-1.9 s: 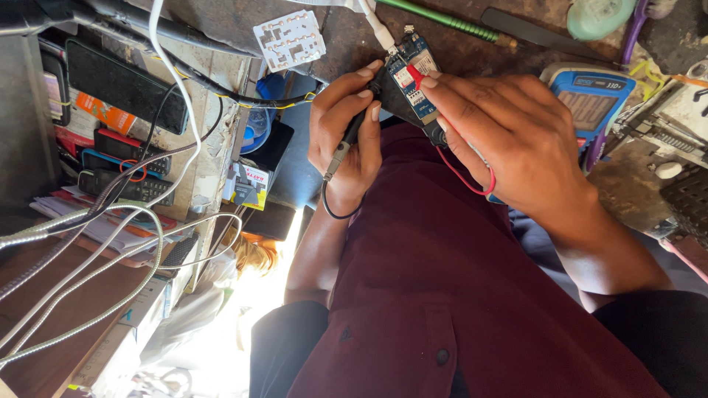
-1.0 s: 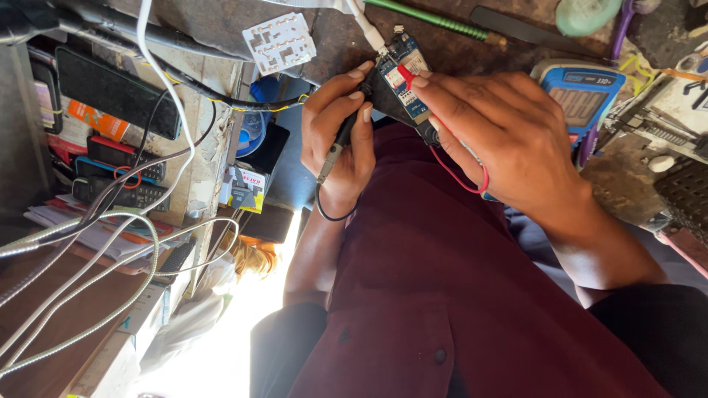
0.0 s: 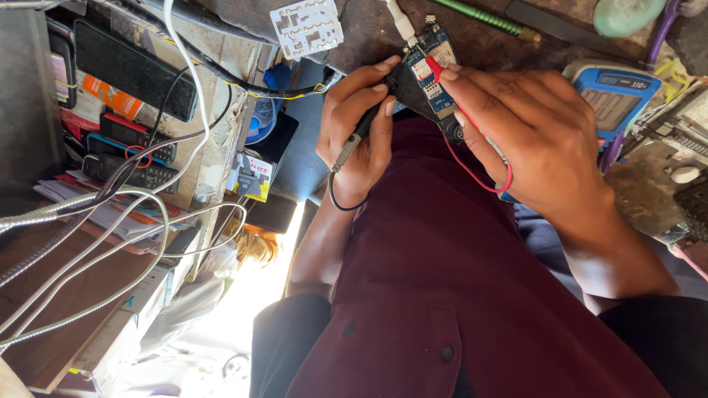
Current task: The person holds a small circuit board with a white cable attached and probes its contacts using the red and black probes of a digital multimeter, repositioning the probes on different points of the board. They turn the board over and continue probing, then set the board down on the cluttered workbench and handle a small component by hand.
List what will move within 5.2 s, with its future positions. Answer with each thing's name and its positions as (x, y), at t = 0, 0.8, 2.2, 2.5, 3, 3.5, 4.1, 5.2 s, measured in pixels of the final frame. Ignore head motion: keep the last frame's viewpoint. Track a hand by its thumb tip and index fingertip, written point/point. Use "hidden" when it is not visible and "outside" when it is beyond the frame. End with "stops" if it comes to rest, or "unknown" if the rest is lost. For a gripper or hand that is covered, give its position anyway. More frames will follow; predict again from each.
red multimeter probe: (467, 108) (465, 108) (465, 112) (466, 109) (464, 109) (466, 108) (469, 104) (472, 88)
black multimeter probe: (364, 123) (373, 131) (371, 130) (372, 131) (376, 134) (401, 135) (375, 134) (405, 114)
left hand: (394, 96)/(381, 88) (407, 101)/(396, 96) (399, 100)/(393, 95) (404, 100)/(393, 93) (406, 98)/(397, 91) (418, 101)/(414, 87) (411, 100)/(391, 87) (435, 84)/(414, 62)
right hand: (461, 107)/(451, 75) (458, 106)/(448, 77) (457, 118)/(449, 74) (460, 108)/(449, 74) (458, 109)/(448, 75) (459, 108)/(449, 72) (463, 106)/(452, 72) (467, 92)/(452, 55)

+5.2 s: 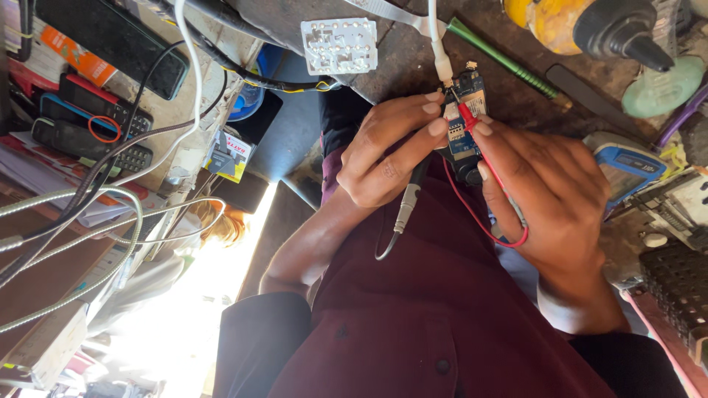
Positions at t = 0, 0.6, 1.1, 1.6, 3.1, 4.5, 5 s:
black multimeter probe: (420, 166) (428, 166) (431, 169) (437, 171) (425, 178) stops
left hand: (454, 140)/(442, 123) (455, 139)/(450, 123) (458, 134)/(451, 127) (460, 132)/(458, 129) (452, 139)/(447, 135) stops

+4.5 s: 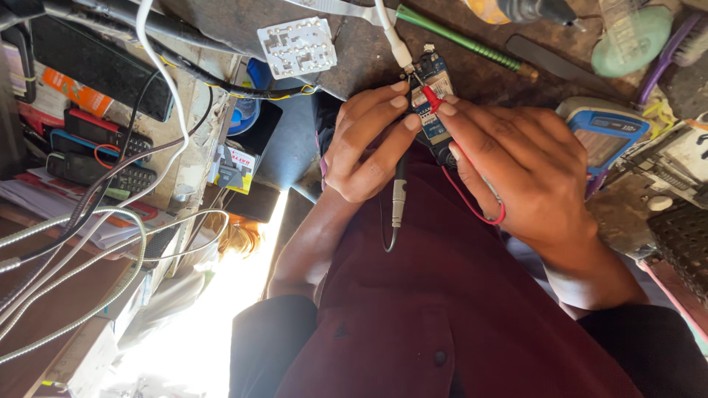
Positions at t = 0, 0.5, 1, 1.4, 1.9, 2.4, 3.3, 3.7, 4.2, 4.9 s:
red multimeter probe: (461, 140) (462, 141) (460, 142) (461, 140) (460, 140) (460, 141) (459, 144) (459, 145) (474, 148) (514, 122)
right hand: (452, 137)/(445, 106) (451, 137)/(443, 105) (452, 139)/(444, 107) (452, 138)/(444, 107) (452, 137)/(443, 108) (452, 139)/(443, 109) (450, 143)/(444, 111) (451, 143)/(442, 111) (466, 145)/(462, 112) (493, 124)/(491, 98)

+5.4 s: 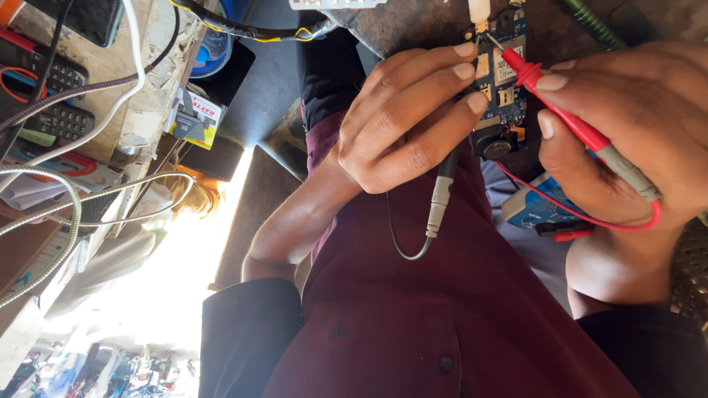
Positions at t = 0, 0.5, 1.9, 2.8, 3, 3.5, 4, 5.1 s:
red multimeter probe: (575, 122) (575, 121) (662, 205) (609, 210) (597, 208) (505, 147) (509, 121) (514, 165)
black multimeter probe: (450, 155) (452, 156) (410, 143) (416, 143) (412, 142) (406, 149) (371, 153) (392, 144)
small blue circuit board: (499, 84) (499, 84) (499, 84) (499, 84) (499, 84) (463, 94) (442, 110) (447, 123)
blue digital multimeter: (553, 199) (553, 199) (553, 199) (591, 168) (590, 167) (613, 164) stops
left hand: (473, 100)/(479, 96) (476, 95)/(481, 95) (442, 96)/(444, 102) (426, 111)/(445, 111) (410, 112)/(438, 108) (408, 114)/(432, 108) (414, 118)/(403, 112) (421, 113)/(424, 94)
right hand: (553, 123)/(553, 92) (548, 120)/(551, 91) (619, 197)/(637, 193) (489, 191)/(570, 208) (490, 196)/(559, 212) (456, 137)/(478, 130) (437, 121)/(470, 119) (493, 144)/(514, 109)

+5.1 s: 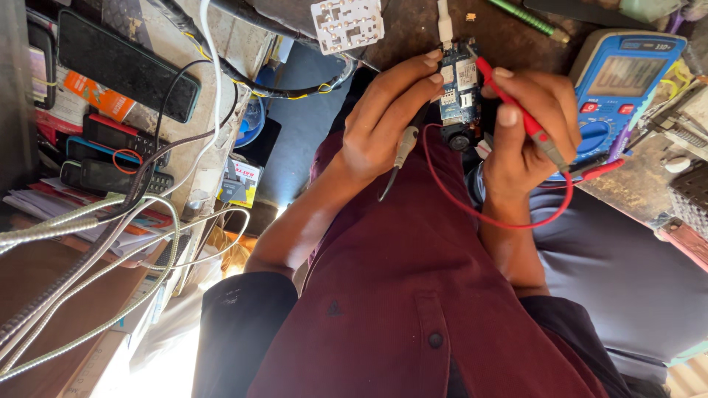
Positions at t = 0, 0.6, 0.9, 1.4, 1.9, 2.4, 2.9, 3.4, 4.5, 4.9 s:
red multimeter probe: (520, 113) (502, 112) stops
right hand: (498, 101)/(508, 71) (483, 93)/(494, 87) stops

